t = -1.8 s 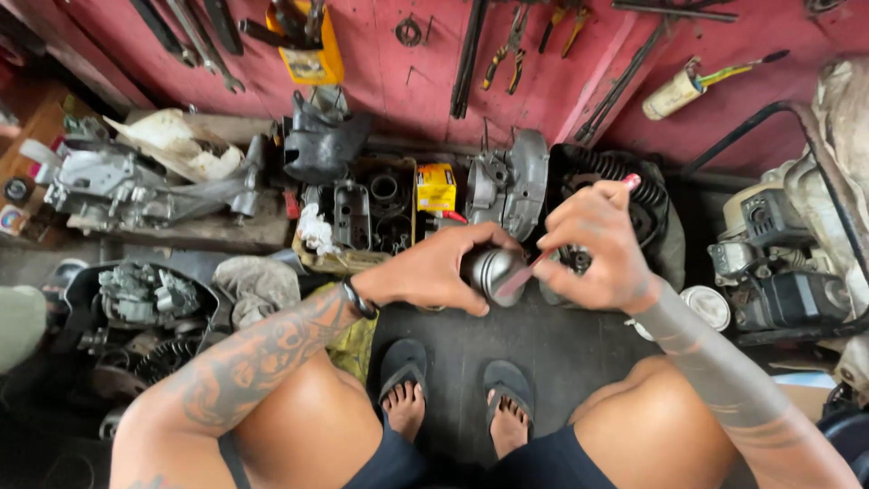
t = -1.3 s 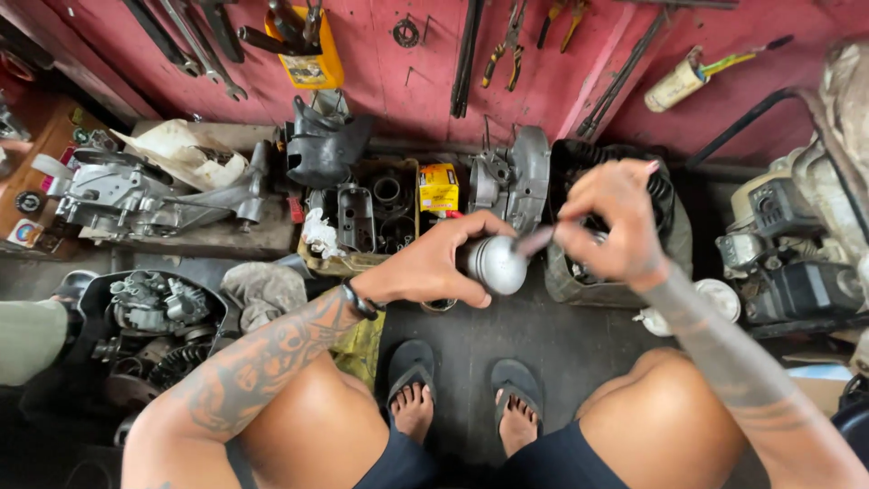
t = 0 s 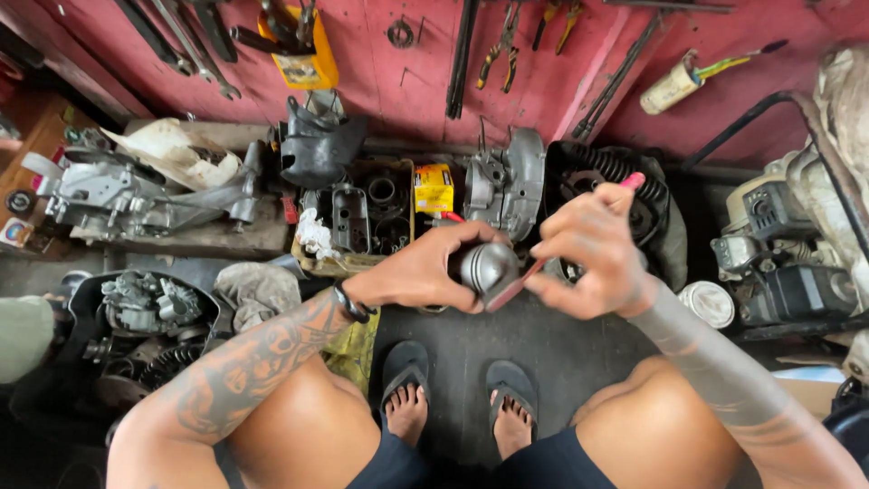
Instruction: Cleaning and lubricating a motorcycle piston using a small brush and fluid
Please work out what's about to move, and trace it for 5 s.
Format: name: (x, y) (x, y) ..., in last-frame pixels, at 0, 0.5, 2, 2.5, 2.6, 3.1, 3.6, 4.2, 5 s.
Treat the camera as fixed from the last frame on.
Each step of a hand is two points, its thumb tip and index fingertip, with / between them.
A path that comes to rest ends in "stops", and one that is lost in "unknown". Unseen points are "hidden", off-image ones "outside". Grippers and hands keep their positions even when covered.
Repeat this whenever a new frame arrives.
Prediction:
red-handled small brush: (559, 247) (574, 221) (576, 222) (551, 247) (574, 221) (565, 237) (552, 249) (554, 255) (577, 223)
right hand: (520, 279)/(538, 258) (552, 238)/(565, 223) (555, 242)/(569, 225) (513, 282)/(532, 260) (553, 237)/(566, 221) (529, 265)/(542, 248) (517, 285)/(532, 261) (522, 289)/(537, 265) (559, 233)/(570, 221)

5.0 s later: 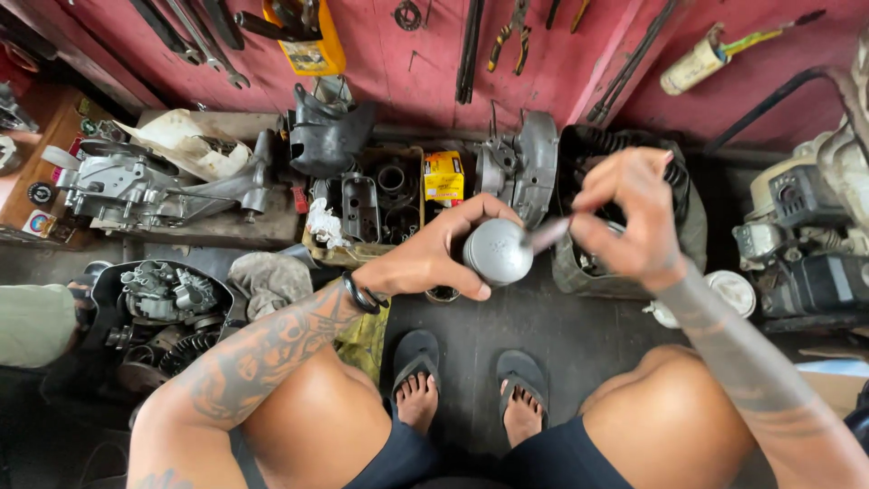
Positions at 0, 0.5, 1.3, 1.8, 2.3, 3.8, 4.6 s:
silver metal piston: (497, 251) (496, 247) (492, 248) (492, 249) (493, 250) (505, 269) (500, 281)
red-handled small brush: (587, 208) (575, 220) (567, 233) (570, 236) (579, 207) (575, 212) (562, 230)
left hand: (488, 295)/(517, 226) (488, 289)/(514, 223) (482, 289)/(511, 229) (480, 289)/(513, 225) (482, 291)/(511, 226) (490, 299)/(518, 243) (485, 314)/(520, 257)
right hand: (568, 219)/(580, 206) (553, 232)/(564, 219) (538, 259)/(552, 238) (542, 262)/(556, 241) (557, 219)/(569, 206) (549, 232)/(564, 215) (534, 260)/(547, 236)

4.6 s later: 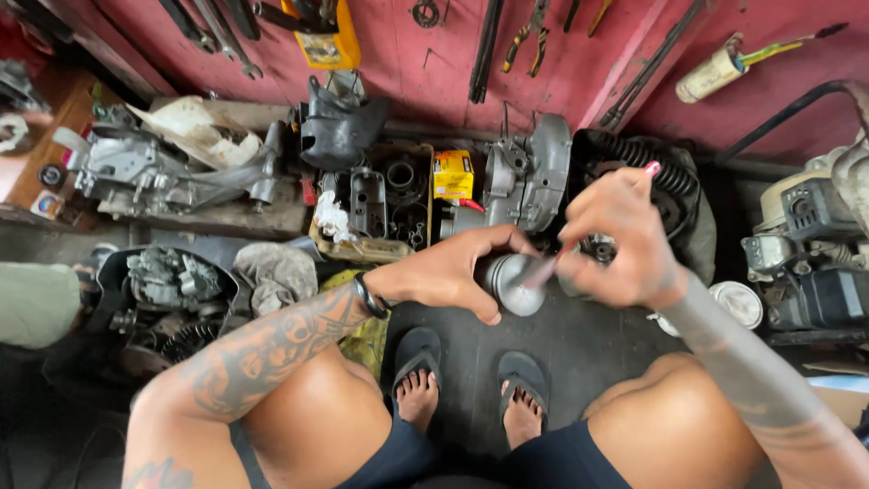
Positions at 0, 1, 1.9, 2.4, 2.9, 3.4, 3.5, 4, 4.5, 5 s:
silver metal piston: (515, 283) (513, 284) (516, 298) (516, 288) (515, 286) (516, 278) (516, 275) (511, 270) (515, 263) (516, 259)
red-handled small brush: (581, 235) (565, 251) (569, 233) (587, 214) (564, 247) (576, 245) (569, 243) (574, 234) (595, 195) (557, 209)
left hand: (499, 315)/(536, 260) (498, 320)/(533, 262) (499, 323)/(532, 272) (500, 318)/(534, 267) (504, 320)/(538, 261) (504, 319)/(541, 253) (502, 313)/(536, 250) (499, 308)/(533, 245) (503, 303)/(533, 241) (501, 297)/(530, 235)
right hand: (551, 263)/(565, 240) (532, 291)/(548, 260) (537, 269)/(553, 240) (558, 237)/(574, 216) (530, 283)/(546, 260) (541, 278)/(556, 253) (534, 271)/(550, 253) (551, 252)/(557, 234) (578, 200)/(563, 187) (548, 223)/(525, 203)

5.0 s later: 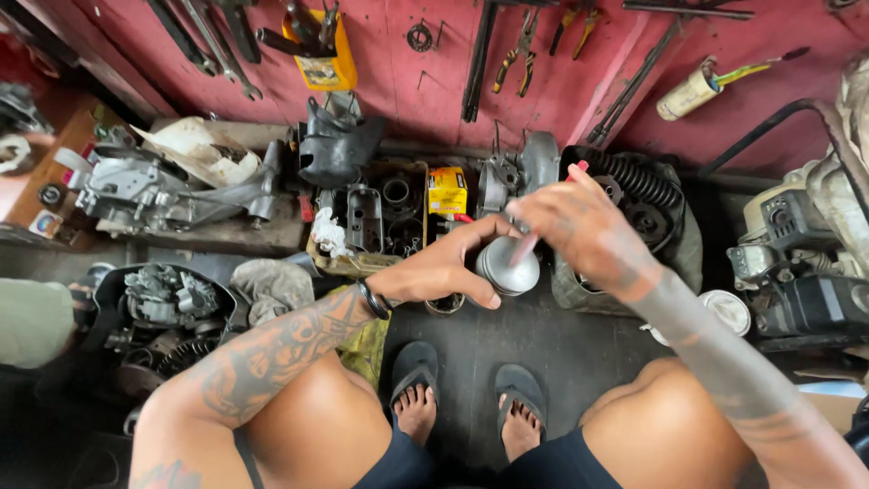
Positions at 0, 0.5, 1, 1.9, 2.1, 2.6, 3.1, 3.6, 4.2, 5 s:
silver metal piston: (508, 266) (504, 259) (505, 260) (507, 258) (504, 260) (505, 267) (502, 261) (499, 259) (499, 255) (498, 250)
left hand: (495, 301)/(521, 243) (500, 292)/(514, 241) (498, 296)/(515, 242) (500, 291)/(515, 246) (499, 295)/(513, 252) (496, 304)/(520, 249) (494, 298)/(520, 241) (493, 297)/(517, 240) (494, 292)/(516, 239) (495, 284)/(512, 228)
right hand: (538, 231)/(516, 214) (538, 243)/(509, 217) (551, 236)/(518, 211) (555, 230)/(520, 210) (554, 242)/(517, 220) (563, 250)/(521, 220) (560, 245)/(522, 217) (560, 229)/(530, 215) (545, 239)/(519, 223) (542, 243)/(520, 226)

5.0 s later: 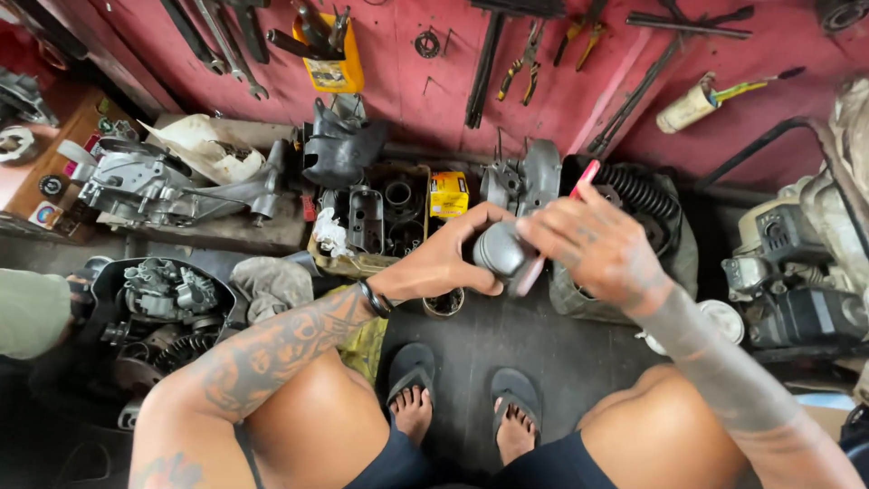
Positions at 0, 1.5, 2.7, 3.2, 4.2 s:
silver metal piston: (501, 250) (501, 249) (510, 265) (505, 263) (511, 269)
red-handled small brush: (555, 230) (564, 211) (545, 223) (550, 226) (566, 206)
left hand: (498, 283)/(515, 228) (501, 288)/(513, 235) (504, 296)/(524, 240) (499, 294)/(514, 252) (505, 300)/(524, 257)
right hand: (544, 243)/(524, 226) (552, 223)/(534, 205) (532, 242)/(507, 226) (537, 245)/(514, 227) (554, 218)/(536, 200)

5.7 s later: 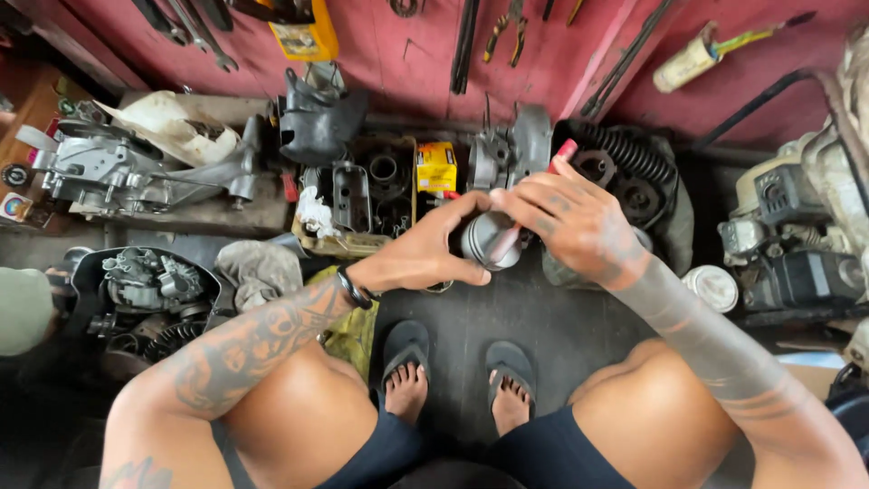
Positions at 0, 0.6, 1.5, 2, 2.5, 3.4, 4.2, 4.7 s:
silver metal piston: (490, 240) (488, 230) (478, 219) (481, 221) (481, 223) (480, 227) (487, 243) (485, 250)
red-handled small brush: (531, 202) (542, 186) (538, 196) (555, 181) (554, 191) (549, 198) (533, 192) (543, 179)
left hand: (488, 272)/(504, 212) (484, 267)/(499, 202) (480, 258)/(490, 190) (481, 259)/(489, 189) (482, 263)/(491, 194) (480, 270)/(491, 198) (484, 279)/(501, 217) (482, 284)/(502, 224)
right hand: (519, 213)/(493, 192) (539, 194)/(512, 173) (531, 207)/(505, 183) (544, 184)/(522, 168) (551, 193)/(524, 175) (538, 204)/(512, 189) (511, 206)/(494, 189) (526, 192)/(504, 174)

